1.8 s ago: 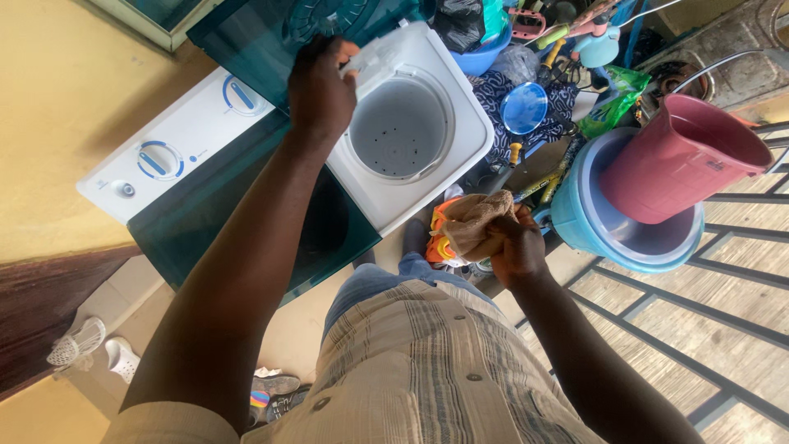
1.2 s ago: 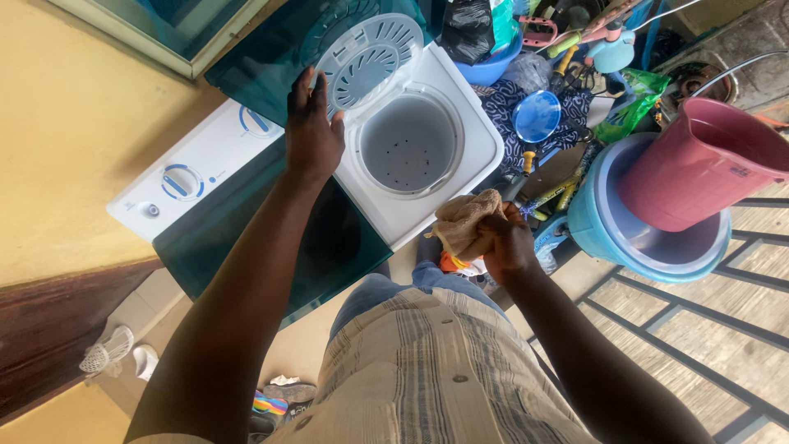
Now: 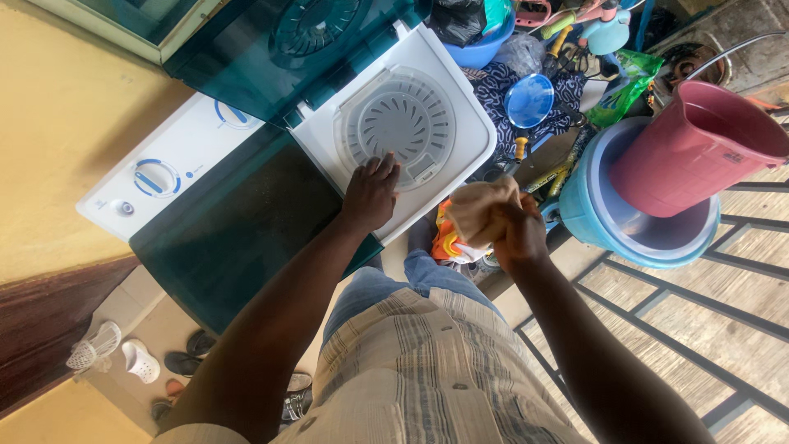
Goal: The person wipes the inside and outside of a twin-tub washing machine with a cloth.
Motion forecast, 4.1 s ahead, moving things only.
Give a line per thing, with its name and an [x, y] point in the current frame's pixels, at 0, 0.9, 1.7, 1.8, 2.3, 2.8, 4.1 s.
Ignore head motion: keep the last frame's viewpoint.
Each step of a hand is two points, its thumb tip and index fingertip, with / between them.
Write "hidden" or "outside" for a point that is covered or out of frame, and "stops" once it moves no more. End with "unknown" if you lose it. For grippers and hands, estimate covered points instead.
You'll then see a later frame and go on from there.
beige cleaning cloth: [481, 210] [425, 83] [407, 97] [394, 107] [385, 115] [477, 111] [440, 47]
round white slotted spinner lid: [397, 128] [406, 109] stops
left hand: [396, 197]/[396, 164] [386, 201]/[378, 173] stops
right hand: [497, 207]/[497, 191] [401, 119]/[393, 98] [383, 137]/[370, 108] [381, 154]/[371, 142] [386, 161]/[360, 148] [438, 141]/[439, 110] [418, 89]/[415, 56]

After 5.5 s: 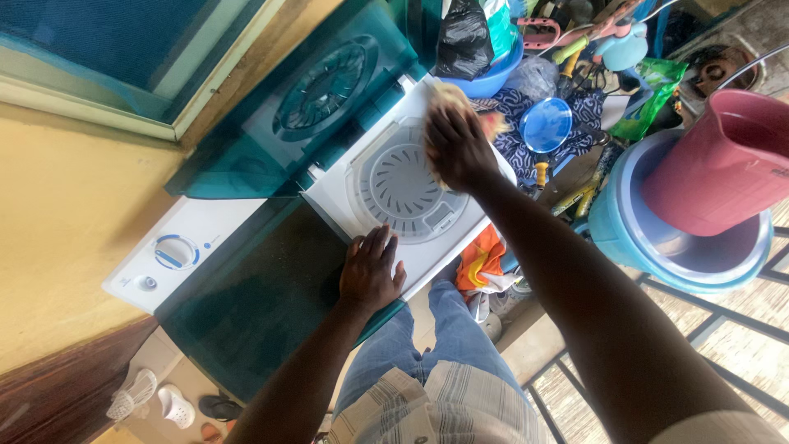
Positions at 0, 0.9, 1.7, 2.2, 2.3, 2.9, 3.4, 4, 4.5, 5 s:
beige cleaning cloth: [456, 111] [468, 211] [469, 214] [457, 212] [450, 217] [459, 209] [459, 208] [463, 200] [416, 235] [354, 182]
left hand: [400, 262]/[391, 235] [397, 265]/[388, 235] [401, 256]/[395, 229] [400, 255]/[394, 229] [399, 255]/[394, 229] [399, 254]/[393, 228] [397, 256]/[392, 229] [398, 256]/[393, 229] [398, 257]/[392, 218] [403, 263]/[382, 211]
right hand: [432, 156]/[430, 122] [458, 239]/[458, 210] [432, 246]/[436, 218] [432, 239]/[445, 207] [430, 243]/[444, 202] [445, 224]/[445, 202] [458, 222]/[445, 203] [456, 223]/[453, 199] [401, 284]/[397, 268] [350, 236]/[340, 211]

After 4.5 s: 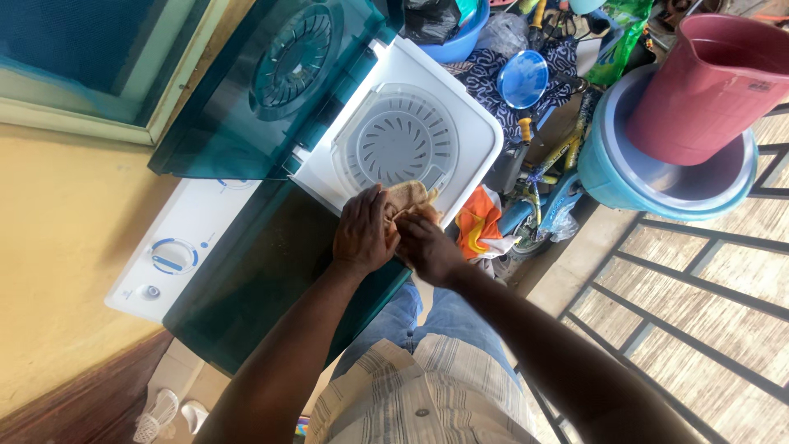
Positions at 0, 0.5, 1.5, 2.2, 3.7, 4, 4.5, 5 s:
beige cleaning cloth: [408, 203] [341, 161] [328, 171] [351, 180] [458, 164] [471, 127] [453, 209] [468, 124]
round white slotted spinner lid: [396, 146] [396, 146] [396, 146] [396, 146] [396, 146] [381, 145] [373, 141] [327, 115]
left hand: [393, 226]/[382, 188] [397, 227]/[370, 179] [396, 229]/[368, 182] [391, 227]/[364, 182] [389, 216]/[385, 200] [424, 196]/[420, 176] [406, 187]/[402, 155] [309, 147]/[291, 142]
right hand: [401, 252]/[395, 239] [344, 215]/[331, 192] [335, 213]/[325, 199] [355, 236]/[338, 210] [465, 197]/[445, 184] [471, 167]/[458, 149] [482, 225]/[475, 203] [450, 153]/[429, 142]

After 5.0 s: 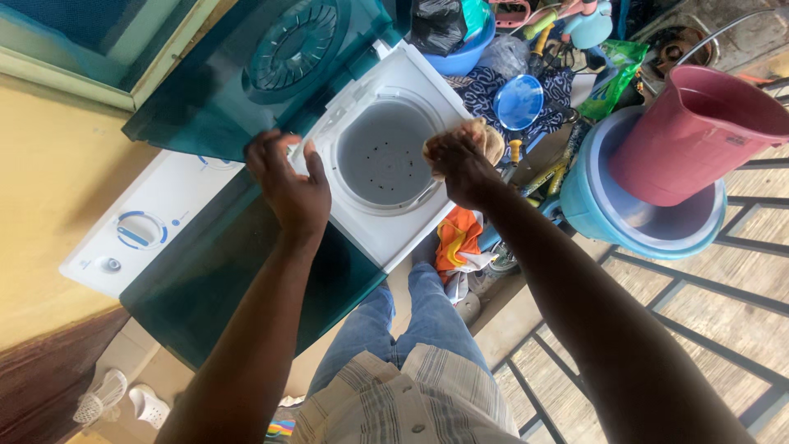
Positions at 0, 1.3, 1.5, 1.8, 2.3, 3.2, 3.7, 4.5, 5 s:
beige cleaning cloth: [471, 141] [423, 193] [367, 195] [355, 183] [353, 151] [384, 205] [358, 191] [365, 151] [369, 127]
round white slotted spinner lid: [335, 113] [342, 81] stops
left hand: [314, 142]/[297, 135] [354, 205]/[344, 196] [358, 203]/[347, 194] [357, 203]/[347, 195] [357, 198]/[349, 191] [354, 202]/[345, 192] stops
right hand: [450, 166]/[431, 153] [386, 205]/[378, 202] [367, 195]/[372, 203] [345, 175]/[355, 190] [370, 132]/[364, 130] [387, 209]/[382, 198] [356, 198]/[358, 199] [393, 210]/[405, 215] [378, 123]/[374, 114]

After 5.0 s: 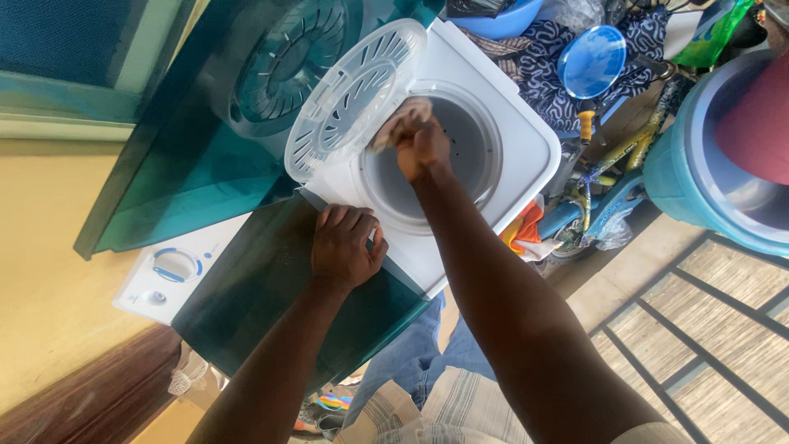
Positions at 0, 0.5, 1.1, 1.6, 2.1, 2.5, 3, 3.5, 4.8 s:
beige cleaning cloth: [401, 123] [413, 207] [388, 202] [404, 122] [415, 212] [385, 138] [396, 199] [411, 205] [363, 163]
right hand: [411, 118]/[406, 108] [415, 207]/[421, 209] [382, 205]/[384, 204] [423, 115]/[409, 116] [405, 203]/[414, 206] [384, 142]/[401, 129] [400, 209]/[393, 201] [400, 203]/[399, 207] [358, 158]/[368, 159]

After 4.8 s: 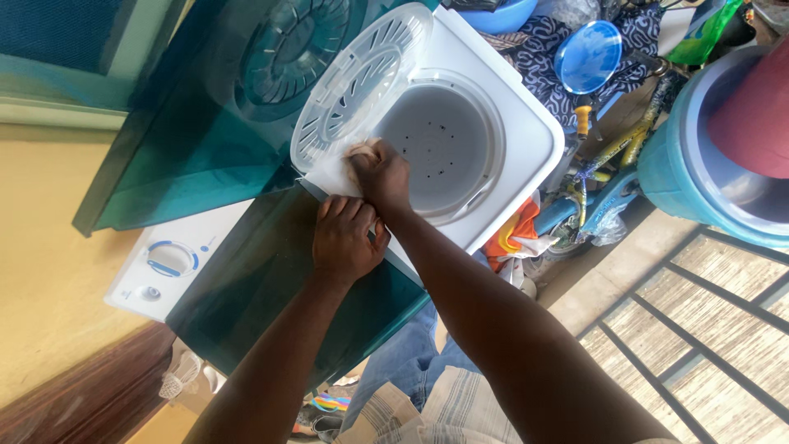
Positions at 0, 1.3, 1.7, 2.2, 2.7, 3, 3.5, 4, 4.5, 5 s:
beige cleaning cloth: [361, 158] [461, 272] [464, 323] [470, 319] [474, 288] [477, 284] [477, 308] [497, 300] [462, 194] [414, 124]
left hand: [382, 219]/[371, 217] [424, 255]/[432, 235] [412, 317]/[430, 277] [413, 309]/[418, 266] [428, 297]/[409, 245] [444, 309]/[422, 256] [434, 297]/[413, 287] [494, 365]/[500, 319] [392, 239]/[387, 216] [368, 215]/[370, 200]
right hand: [356, 153]/[366, 154] [486, 286]/[462, 265] [481, 331]/[491, 316] [508, 341]/[511, 309] [545, 286]/[551, 264] [536, 275]/[534, 257] [518, 330]/[523, 287] [504, 291]/[498, 256] [477, 201]/[473, 179] [406, 131]/[414, 125]

